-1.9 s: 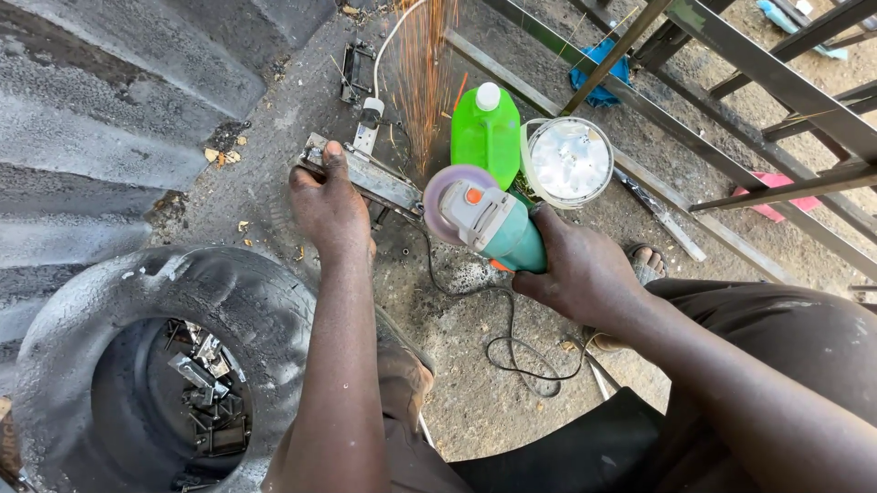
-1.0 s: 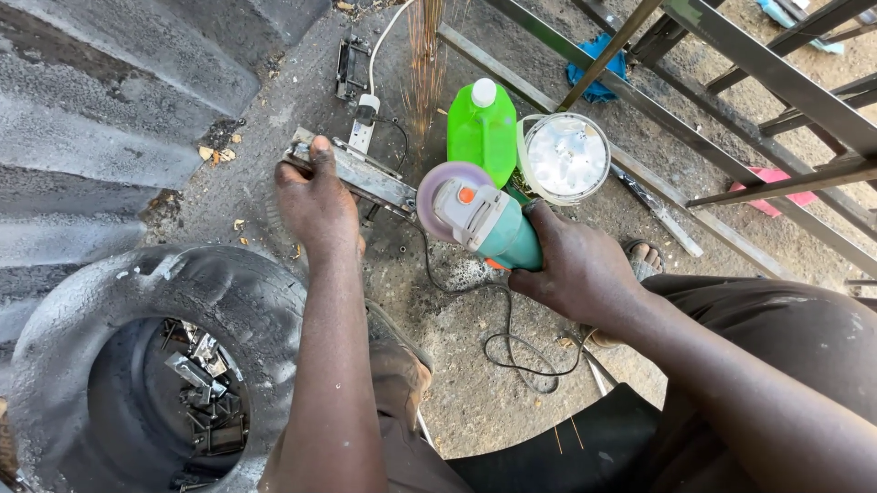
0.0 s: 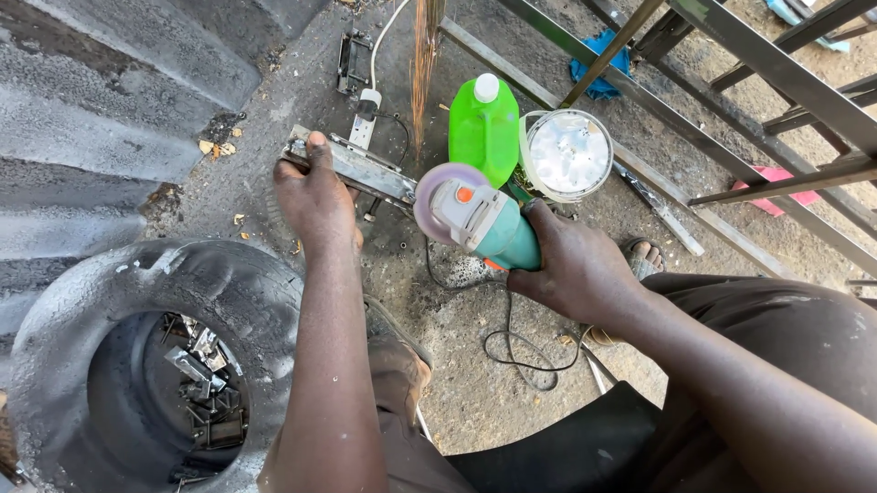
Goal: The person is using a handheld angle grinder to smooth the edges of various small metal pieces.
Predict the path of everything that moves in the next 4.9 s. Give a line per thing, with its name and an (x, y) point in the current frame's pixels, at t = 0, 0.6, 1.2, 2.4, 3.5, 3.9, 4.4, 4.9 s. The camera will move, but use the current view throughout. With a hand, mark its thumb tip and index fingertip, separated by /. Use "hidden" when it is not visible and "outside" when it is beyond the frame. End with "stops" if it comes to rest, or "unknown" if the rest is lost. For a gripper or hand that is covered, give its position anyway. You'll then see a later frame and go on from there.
teal angle grinder: (500, 231) (516, 203) (506, 228) (552, 171) (561, 142) (549, 145) (538, 151) (533, 157)
metal latch with bolts: (354, 167) (356, 168) (354, 161) (379, 172) (441, 178) (451, 185) (441, 186) (446, 198)
left hand: (312, 138)/(315, 161) (307, 127)/(317, 151) (313, 133)/(318, 160) (341, 144)/(343, 164) (443, 177)/(441, 170) (451, 192)/(448, 183) (446, 184)/(444, 177) (453, 192)/(448, 186)
right hand: (510, 280)/(523, 227) (522, 262)/(541, 212) (510, 281)/(530, 225) (531, 227)/(557, 173) (542, 197)/(579, 146) (544, 199)/(576, 146) (536, 210)/(566, 159) (534, 212)/(562, 162)

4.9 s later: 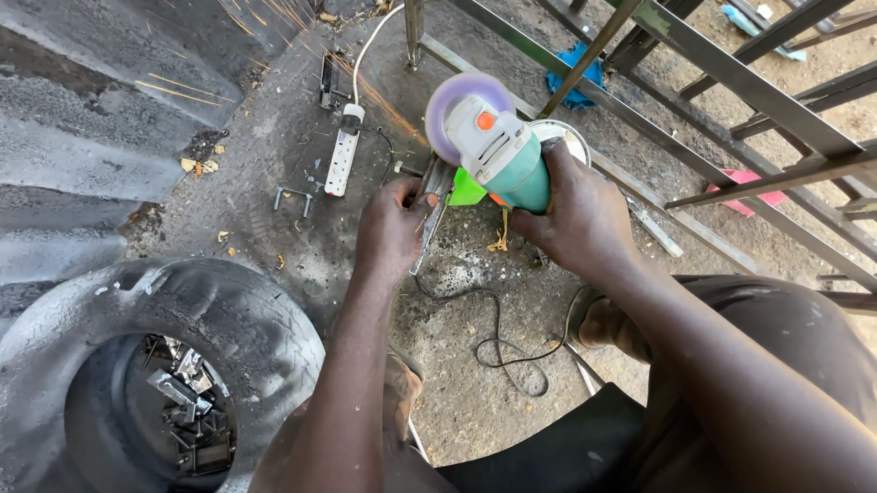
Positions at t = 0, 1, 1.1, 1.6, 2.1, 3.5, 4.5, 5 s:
teal angle grinder: (513, 166) (517, 162) (520, 162) (532, 153) (529, 159) (524, 169) (497, 213) (485, 243)
metal latch with bolts: (430, 208) (430, 207) (434, 205) (427, 188) (419, 179) (408, 191) (392, 172) (331, 159)
left hand: (437, 202)/(432, 197) (435, 201)/(435, 194) (438, 201)/(437, 193) (424, 189)/(425, 181) (414, 182)/(414, 176) (408, 193)/(408, 179) (354, 131)/(388, 160) (312, 144)/(319, 158)
right hand: (515, 219)/(540, 170) (518, 216)/(543, 167) (515, 216)/(544, 169) (515, 208)/(544, 154) (522, 210)/(551, 155) (532, 226)/(552, 170) (510, 259)/(518, 203) (500, 286)/(507, 233)

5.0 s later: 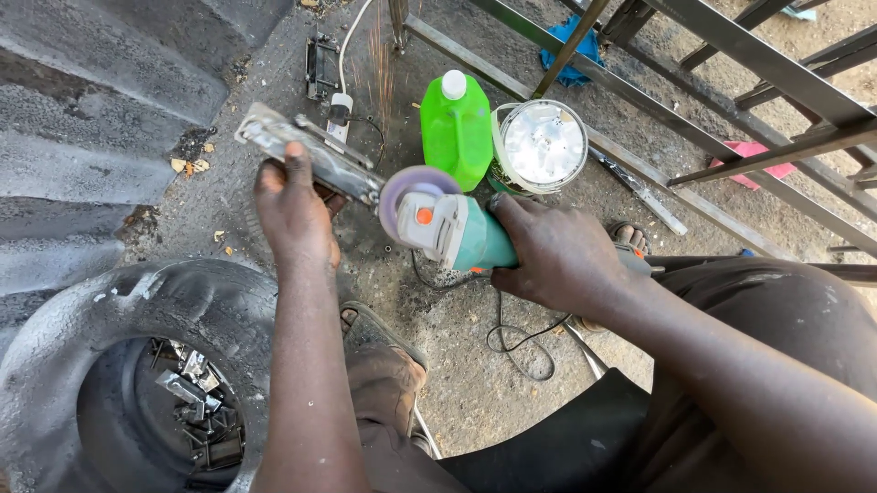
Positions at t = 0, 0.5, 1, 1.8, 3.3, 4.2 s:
teal angle grinder: (476, 236) (489, 199) (495, 194) (494, 225) (482, 238) (491, 214)
metal latch with bolts: (312, 156) (332, 205) (390, 269) (425, 277) hidden hidden
metal latch with bolts: hidden hidden hidden hidden (342, 174) (378, 183)
left hand: (290, 142)/(301, 156) (326, 193)/(277, 172) (379, 268)/(354, 235) (441, 293)/(404, 300) (284, 154)/(312, 141) (334, 142)/(342, 154)
right hand: (493, 279)/(498, 225) (503, 248)/(519, 195) (516, 244)/(526, 184) (512, 271)/(532, 225) (491, 283)/(478, 261) (502, 256)/(485, 246)

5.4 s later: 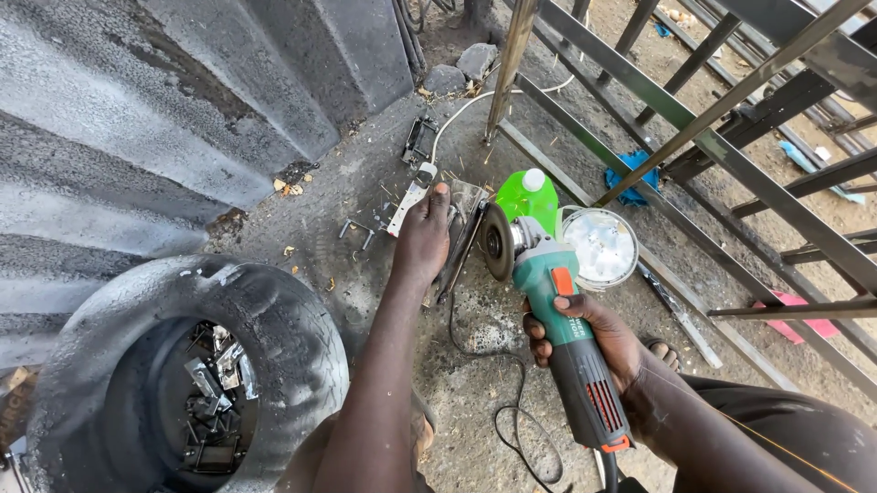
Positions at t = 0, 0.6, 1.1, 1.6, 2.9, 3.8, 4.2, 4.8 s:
teal angle grinder: (551, 277) (557, 275) (557, 275) (557, 276) (553, 283) (570, 272) (583, 268) (562, 280)
metal latch with bolts: (459, 240) (462, 241) (461, 244) (460, 249) (463, 232) (440, 236) (433, 228) (436, 246)
left hand: (441, 185)/(451, 190) (446, 188)/(458, 232) (444, 196)/(459, 240) (439, 200)/(455, 238) (443, 189)/(459, 211) (418, 179)/(448, 189) (408, 181)/(434, 193) (422, 186)/(431, 216)
right hand: (558, 307)/(530, 304) (556, 300)/(535, 307) (558, 305)/(538, 312) (558, 307)/(539, 316) (542, 312)/(542, 295) (559, 305)/(554, 291) (569, 303)/(563, 287) (574, 308)/(535, 316)

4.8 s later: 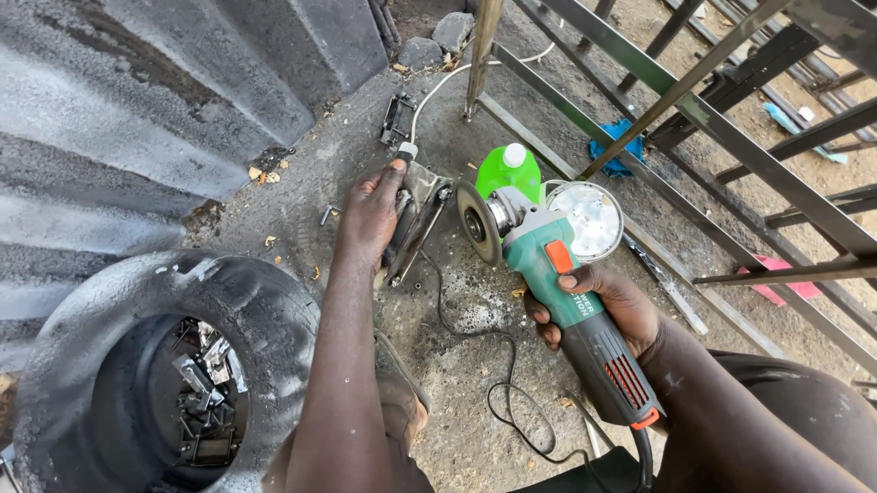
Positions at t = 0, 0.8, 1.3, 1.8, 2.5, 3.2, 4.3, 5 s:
teal angle grinder: (544, 255) (543, 256) (541, 267) (541, 270) (544, 264) (543, 269) (529, 269) (527, 269)
left hand: (396, 164)/(408, 196) (401, 182)/(410, 212) (414, 183)/(422, 199) (412, 181)/(423, 194) (412, 172)/(422, 192) (413, 171)/(423, 194) (409, 170)/(431, 187) (395, 188)/(407, 216)
right hand: (557, 283)/(519, 292) (558, 293)/(521, 280) (541, 308)/(525, 272) (543, 318)/(525, 275) (537, 313)/(527, 266) (540, 315)/(526, 271) (519, 319)/(519, 267) (519, 315)/(520, 262)

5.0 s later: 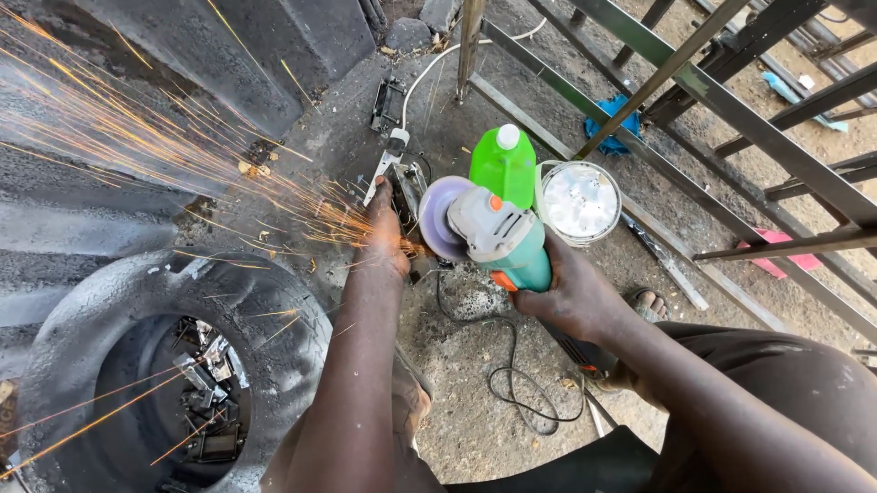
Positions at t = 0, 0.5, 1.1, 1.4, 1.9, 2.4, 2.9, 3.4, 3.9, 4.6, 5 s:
teal angle grinder: (519, 253) (519, 252) (522, 250) (522, 252) (521, 252) (524, 251) (526, 265) (514, 281) (513, 282) (527, 256) (514, 269)
metal latch with bolts: (410, 216) (410, 215) (411, 216) (410, 218) (408, 216) (403, 216) (364, 182) (373, 177) (373, 177) (383, 184) (399, 182)
left hand: (382, 176)/(397, 204) (380, 184)/(407, 200) (385, 171)/(403, 197) (389, 168)/(401, 196) (394, 176)/(401, 193) (373, 182)/(392, 195) (306, 156)/(331, 147) (312, 156)/(341, 146) (314, 154)/(341, 143) (371, 151)/(319, 176) (397, 164)/(364, 173)
right hand: (513, 301)/(512, 246) (510, 300)/(513, 245) (514, 297)/(514, 244) (517, 300)/(513, 244) (515, 299)/(510, 244) (521, 296)/(531, 247) (528, 306)/(522, 274) (519, 328)/(506, 296) (520, 328)/(503, 289) (520, 299)/(544, 256) (514, 312)/(531, 266)

